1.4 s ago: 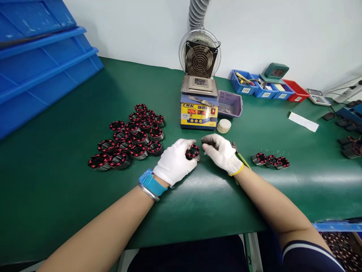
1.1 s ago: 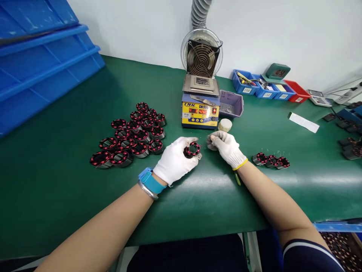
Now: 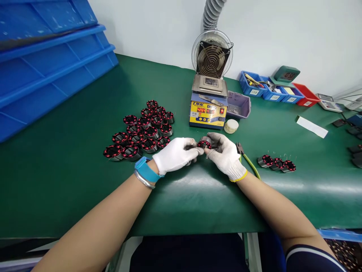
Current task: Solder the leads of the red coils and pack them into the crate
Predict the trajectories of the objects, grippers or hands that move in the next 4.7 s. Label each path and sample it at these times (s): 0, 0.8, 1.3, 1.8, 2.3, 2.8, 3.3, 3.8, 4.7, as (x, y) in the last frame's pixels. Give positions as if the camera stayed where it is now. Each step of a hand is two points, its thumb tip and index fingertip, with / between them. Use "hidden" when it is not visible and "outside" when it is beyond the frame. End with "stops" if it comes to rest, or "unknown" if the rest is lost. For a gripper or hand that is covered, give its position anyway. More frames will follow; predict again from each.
red and black wound coil: (205, 144) (210, 144) (212, 144) (213, 139) (223, 57) (212, 60) (215, 51) (183, 119) (219, 69)
left hand: (202, 151)/(197, 156) (198, 143)/(193, 144) (200, 146)/(198, 146) (199, 148)/(201, 149) (211, 160)/(208, 158) (211, 160)/(209, 158) (211, 160)/(209, 156) (196, 139)/(183, 122) (204, 145)/(194, 124)
right hand: (204, 149)/(208, 135) (204, 149)/(208, 135) (205, 147)/(210, 134) (209, 143)/(214, 131) (220, 71)/(223, 62) (215, 73)/(216, 64) (216, 61)/(221, 59) (189, 120)/(192, 111) (222, 77)/(224, 67)

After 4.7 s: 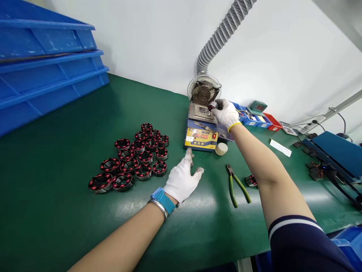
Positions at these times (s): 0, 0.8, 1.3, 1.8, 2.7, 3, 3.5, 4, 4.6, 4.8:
red and black wound coil: (213, 107) (211, 106) (219, 108) (287, 183) (278, 189) stops
red and black wound coil: (159, 168) (159, 168) (159, 168) (172, 169) (191, 171) (197, 175) (194, 172) (204, 162) stops
left hand: (200, 169)/(190, 149) (200, 169)/(191, 150) (201, 169)/(194, 150) (189, 167)/(175, 161) (198, 173)/(192, 157) (207, 181)/(199, 152) (198, 174)/(198, 153) (201, 172)/(199, 175) (189, 161)/(187, 162) (201, 172)/(197, 174)
right hand: (214, 110)/(215, 101) (211, 108)/(212, 102) (220, 109)/(221, 103) (286, 184)/(283, 181) (201, 165)/(196, 160) (203, 170)/(197, 162) (200, 176)/(200, 160) (207, 166)/(208, 154) stops

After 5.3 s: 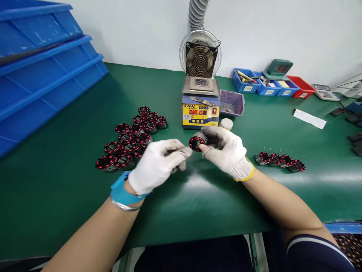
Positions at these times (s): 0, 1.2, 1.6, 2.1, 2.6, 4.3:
red and black wound coil: (197, 141) (200, 61) (201, 60) (186, 105) (189, 134) (214, 69)
left hand: (191, 152)/(185, 160) (213, 179)/(210, 176) (212, 177)/(209, 176) (195, 142)/(186, 130) (189, 143)/(187, 128) (202, 150)/(200, 136)
right hand: (200, 146)/(202, 130) (203, 72)/(203, 66) (203, 72)/(204, 64) (189, 103)/(191, 95) (186, 129)/(192, 133) (215, 72)/(217, 70)

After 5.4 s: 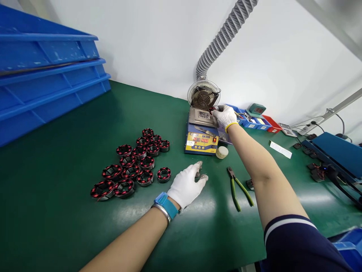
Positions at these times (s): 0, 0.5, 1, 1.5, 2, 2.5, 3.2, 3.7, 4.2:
red and black wound coil: (215, 110) (273, 154) (291, 197) (286, 194) stops
red and black wound coil: (164, 175) (181, 176) (195, 178) (206, 179) (200, 175) (206, 178) (212, 176) (221, 175) (222, 147)
left hand: (204, 176)/(201, 163) (198, 172)/(179, 167) unknown
right hand: (213, 111)/(215, 111) (266, 145)/(266, 146) (292, 195)/(287, 193) (204, 178)/(198, 168) (204, 179)/(199, 175) (201, 174)/(198, 165) (203, 173)/(204, 162) (206, 171)/(206, 161) (214, 143)/(216, 133)

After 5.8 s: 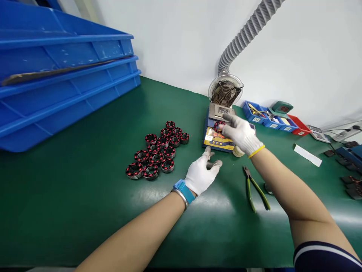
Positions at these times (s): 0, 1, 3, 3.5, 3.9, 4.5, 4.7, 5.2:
red and black wound coil: (221, 126) (232, 102) (327, 216) stops
red and black wound coil: (174, 141) hidden hidden (204, 168) (204, 170) (208, 172) (208, 171) (214, 165)
left hand: (219, 163)/(213, 150) (204, 157)/(188, 140) (211, 168)/(199, 159) (214, 180)/(209, 156) (214, 174)/(211, 161) (212, 178)/(219, 153) (220, 181)/(217, 150) (217, 176)/(217, 174)
right hand: (215, 132)/(219, 120) (227, 105)/(229, 99) (327, 215)/(322, 208) (217, 178)/(212, 168) (217, 172)/(216, 161) (220, 175)/(215, 165) (219, 177)/(216, 163) (220, 174)/(223, 160)

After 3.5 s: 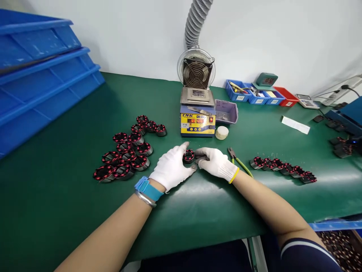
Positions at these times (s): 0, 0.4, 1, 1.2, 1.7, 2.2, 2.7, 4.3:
red and black wound coil: (189, 156) (189, 158) (192, 159) (192, 158) (197, 152) (195, 153) (197, 152) (202, 78)
left hand: (194, 165)/(187, 143) (194, 160)/(190, 148) (191, 164)/(193, 137) (198, 165)/(188, 134) (195, 161)/(197, 159) (187, 151)/(185, 154) (196, 159)/(191, 165) (199, 154)/(200, 154)
right hand: (198, 163)/(191, 154) (197, 158)/(197, 146) (196, 159)/(193, 151) (193, 161)/(192, 148) (197, 158)/(200, 143) (196, 159)/(200, 145) (197, 157)/(202, 143) (201, 87)/(202, 75)

